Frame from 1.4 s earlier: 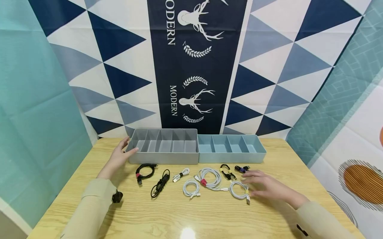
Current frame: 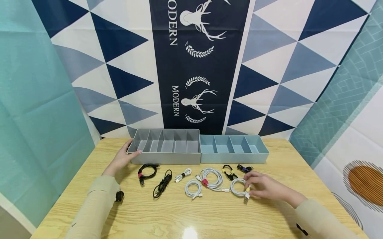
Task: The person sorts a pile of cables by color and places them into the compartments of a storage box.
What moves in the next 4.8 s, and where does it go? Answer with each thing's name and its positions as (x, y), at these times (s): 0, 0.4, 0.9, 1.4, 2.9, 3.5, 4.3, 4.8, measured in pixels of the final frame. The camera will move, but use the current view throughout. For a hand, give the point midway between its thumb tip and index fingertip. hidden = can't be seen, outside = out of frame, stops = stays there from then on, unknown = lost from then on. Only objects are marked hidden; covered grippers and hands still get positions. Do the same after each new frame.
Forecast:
coiled white cable with yellow tie: (239, 188) (240, 186) (242, 184) (247, 179) (257, 152) (258, 146) stops
right hand: (253, 192) (252, 187) (254, 184) (258, 177) (267, 150) (267, 143) stops

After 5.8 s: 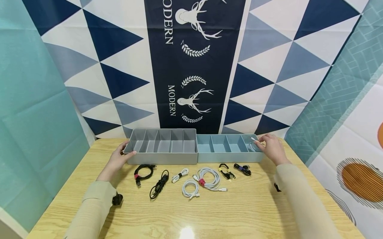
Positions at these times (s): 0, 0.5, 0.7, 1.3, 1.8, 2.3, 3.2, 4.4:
right hand: (264, 143) (261, 143) (260, 143) (261, 142) (263, 139) (260, 137) (253, 136) (230, 157)

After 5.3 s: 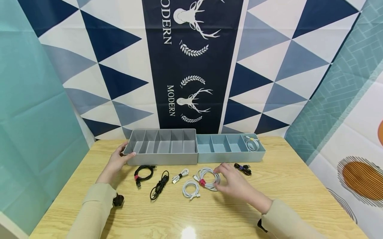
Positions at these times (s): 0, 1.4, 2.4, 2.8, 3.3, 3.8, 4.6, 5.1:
coiled white cable with red strap: (208, 179) (206, 178) (210, 178) (211, 177) (214, 176) (217, 170) (224, 159) (231, 151)
right hand: (220, 180) (218, 187) (219, 179) (221, 175) (223, 173) (227, 166) (233, 155) (241, 148)

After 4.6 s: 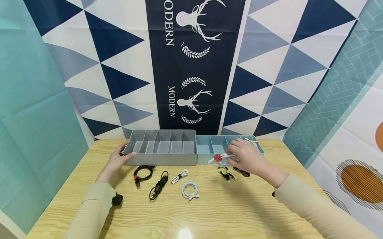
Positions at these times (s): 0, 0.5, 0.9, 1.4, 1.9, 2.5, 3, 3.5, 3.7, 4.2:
coiled white cable with red strap: (223, 160) (231, 153) (235, 146) (238, 142) (240, 137) (240, 134) (240, 134) (241, 136) (241, 138) (239, 143)
right hand: (233, 156) (240, 149) (245, 143) (249, 137) (251, 133) (250, 130) (249, 129) (250, 132) (250, 134) (248, 139)

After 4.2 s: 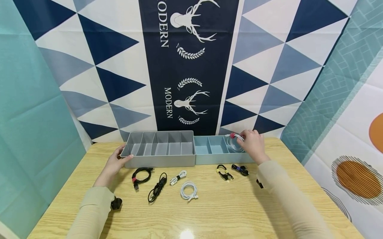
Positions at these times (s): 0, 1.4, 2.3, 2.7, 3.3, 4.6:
right hand: (246, 138) (246, 141) (246, 139) (246, 137) (245, 134) (223, 145)

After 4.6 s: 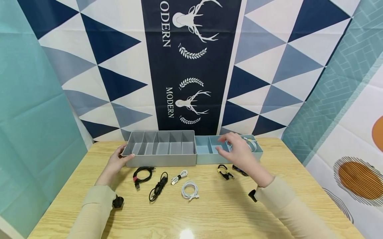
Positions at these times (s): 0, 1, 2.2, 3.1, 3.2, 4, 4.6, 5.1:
small plain white cable coil: (190, 191) (190, 191) (190, 191) (189, 190) (190, 190) (192, 188) (194, 186) (198, 181)
right hand: (224, 145) (209, 160) (198, 179) (197, 184) (197, 184) (199, 183) (202, 180) (206, 175)

